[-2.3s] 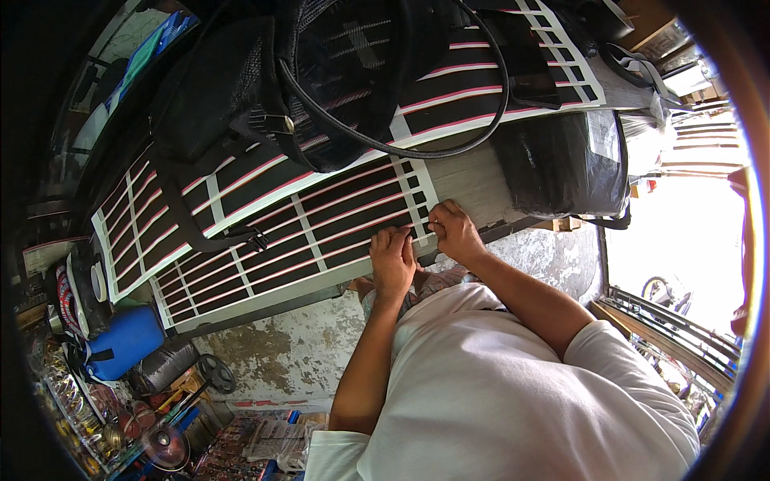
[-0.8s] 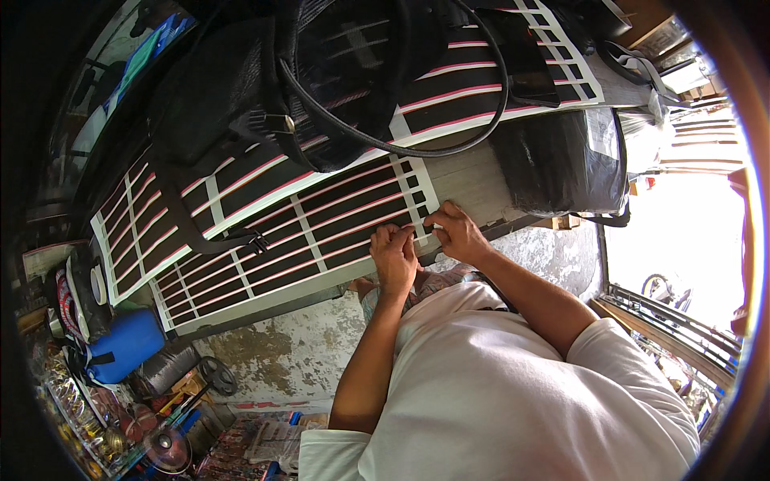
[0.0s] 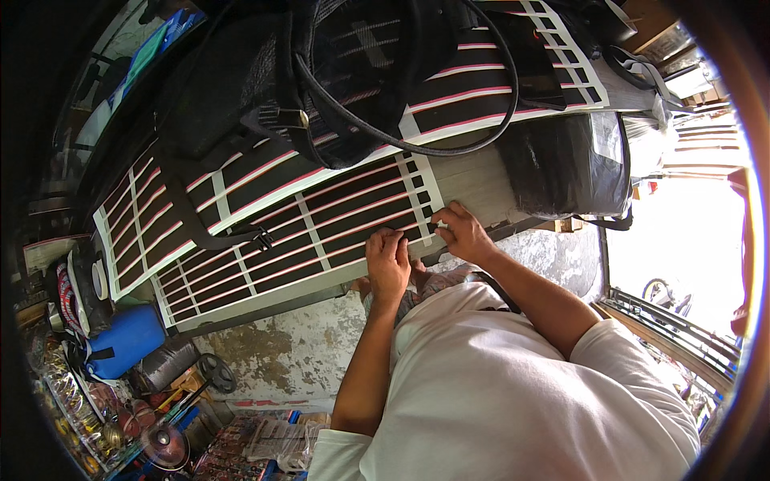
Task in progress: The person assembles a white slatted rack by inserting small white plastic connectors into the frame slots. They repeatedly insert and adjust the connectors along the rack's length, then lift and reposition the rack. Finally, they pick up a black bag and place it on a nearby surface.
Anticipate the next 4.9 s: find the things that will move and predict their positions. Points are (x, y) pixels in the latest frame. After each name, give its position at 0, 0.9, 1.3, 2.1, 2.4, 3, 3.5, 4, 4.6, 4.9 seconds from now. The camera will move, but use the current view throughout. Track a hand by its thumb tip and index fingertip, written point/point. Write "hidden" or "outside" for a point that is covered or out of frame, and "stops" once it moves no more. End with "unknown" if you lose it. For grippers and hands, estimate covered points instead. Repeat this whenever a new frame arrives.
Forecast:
left hand: (405, 240)/(401, 231) (337, 280)/(322, 267) (390, 271)/(372, 249) (423, 251)/(418, 233) (415, 239)/(415, 228) (424, 239)/(420, 228) (430, 235)/(429, 220) (392, 255)/(382, 239) (355, 274)/(338, 257) (344, 268)/(328, 250)
right hand: (441, 230)/(436, 220) (442, 229)/(437, 220) (442, 230)/(437, 220) (440, 232)/(436, 221) (441, 230)/(436, 220) (441, 231)/(437, 221) (442, 232)/(437, 217) (440, 230)/(437, 217) (446, 232)/(440, 220) (438, 212)/(436, 200)

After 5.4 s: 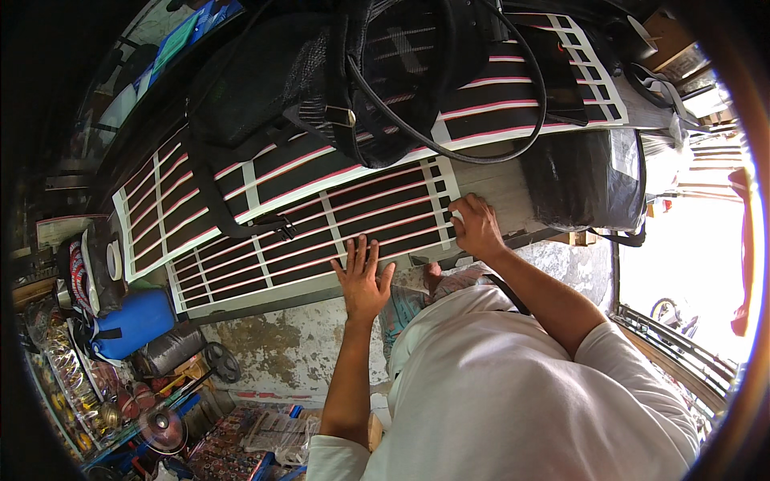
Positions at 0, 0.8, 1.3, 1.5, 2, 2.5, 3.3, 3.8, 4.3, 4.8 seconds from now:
left hand: (392, 266)/(375, 240) (397, 259)/(386, 238) (397, 258)/(387, 236) (394, 258)/(381, 235) (387, 266)/(369, 244) (428, 259)/(412, 231) (445, 252)/(431, 227) stops

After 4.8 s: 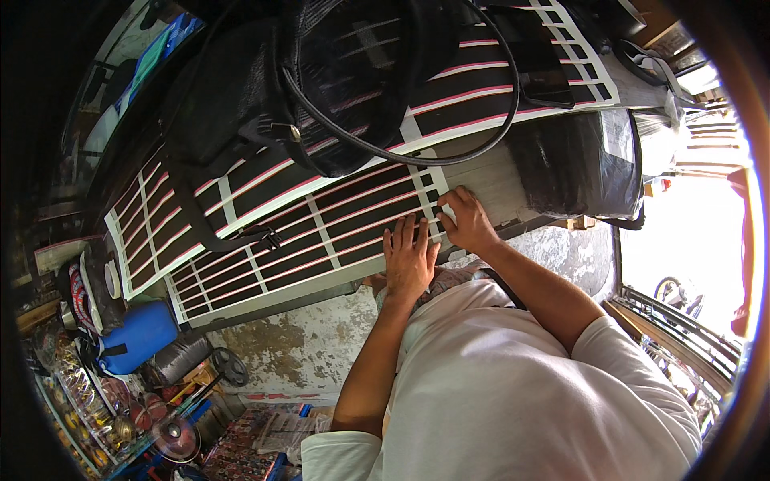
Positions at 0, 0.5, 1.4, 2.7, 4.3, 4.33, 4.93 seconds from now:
left hand: (437, 244)/(424, 220) (422, 221)/(419, 213) (428, 223)/(426, 212) (419, 223)/(417, 214) (429, 225)/(428, 211) (428, 224)/(428, 211) (321, 271)/(302, 259)

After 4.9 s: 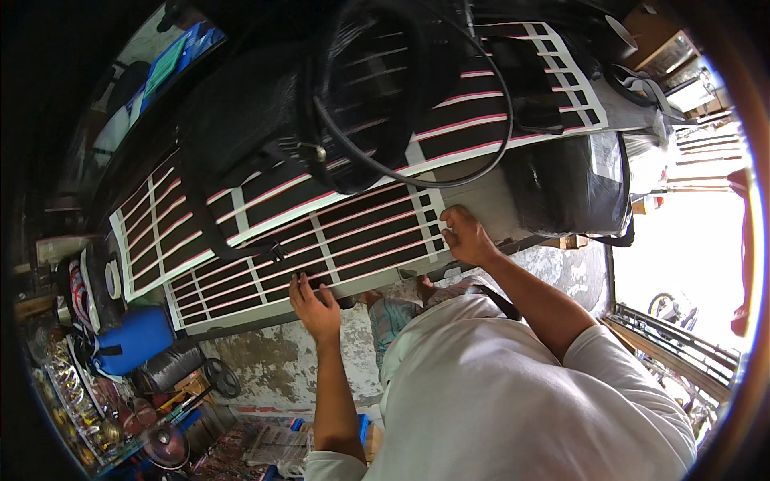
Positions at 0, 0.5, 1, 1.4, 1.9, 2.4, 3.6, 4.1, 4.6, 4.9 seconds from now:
left hand: (320, 285)/(302, 272) (320, 292)/(300, 279) (342, 267)/(318, 252) (375, 256)/(347, 239) (414, 247)/(381, 227) (428, 241)/(405, 218) (425, 246)/(411, 220) unknown
right hand: (445, 233)/(443, 219) (448, 231)/(446, 218) (448, 229)/(446, 217) (449, 233)/(446, 218) (448, 232)/(445, 218) (444, 222)/(444, 213) (435, 208)/(435, 201) (435, 211)/(436, 203) (435, 215)/(436, 205) (439, 217)/(435, 207)

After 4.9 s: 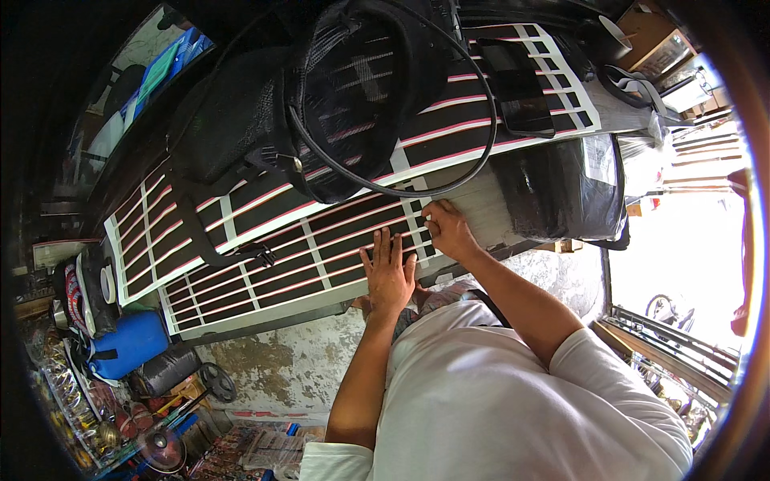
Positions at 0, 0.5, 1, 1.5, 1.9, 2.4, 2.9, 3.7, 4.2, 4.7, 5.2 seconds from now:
left hand: (413, 256)/(397, 234) (373, 260)/(347, 245) (409, 255)/(386, 233) (409, 239)/(404, 223) (401, 231)/(402, 223) (405, 233)/(404, 223) (409, 230)/(408, 221) (415, 232)/(413, 220) (326, 246)/(313, 233) (320, 258)/(305, 242) (319, 259)/(305, 242)
right hand: (431, 222)/(427, 213) (431, 223)/(426, 213) (432, 222)/(428, 212) (432, 222)/(429, 213) (432, 222)/(428, 212) (432, 224)/(428, 214) (431, 223)/(427, 214) (434, 223)/(427, 211) (430, 222)/(429, 210) (419, 208)/(421, 201) (423, 206)/(426, 192)

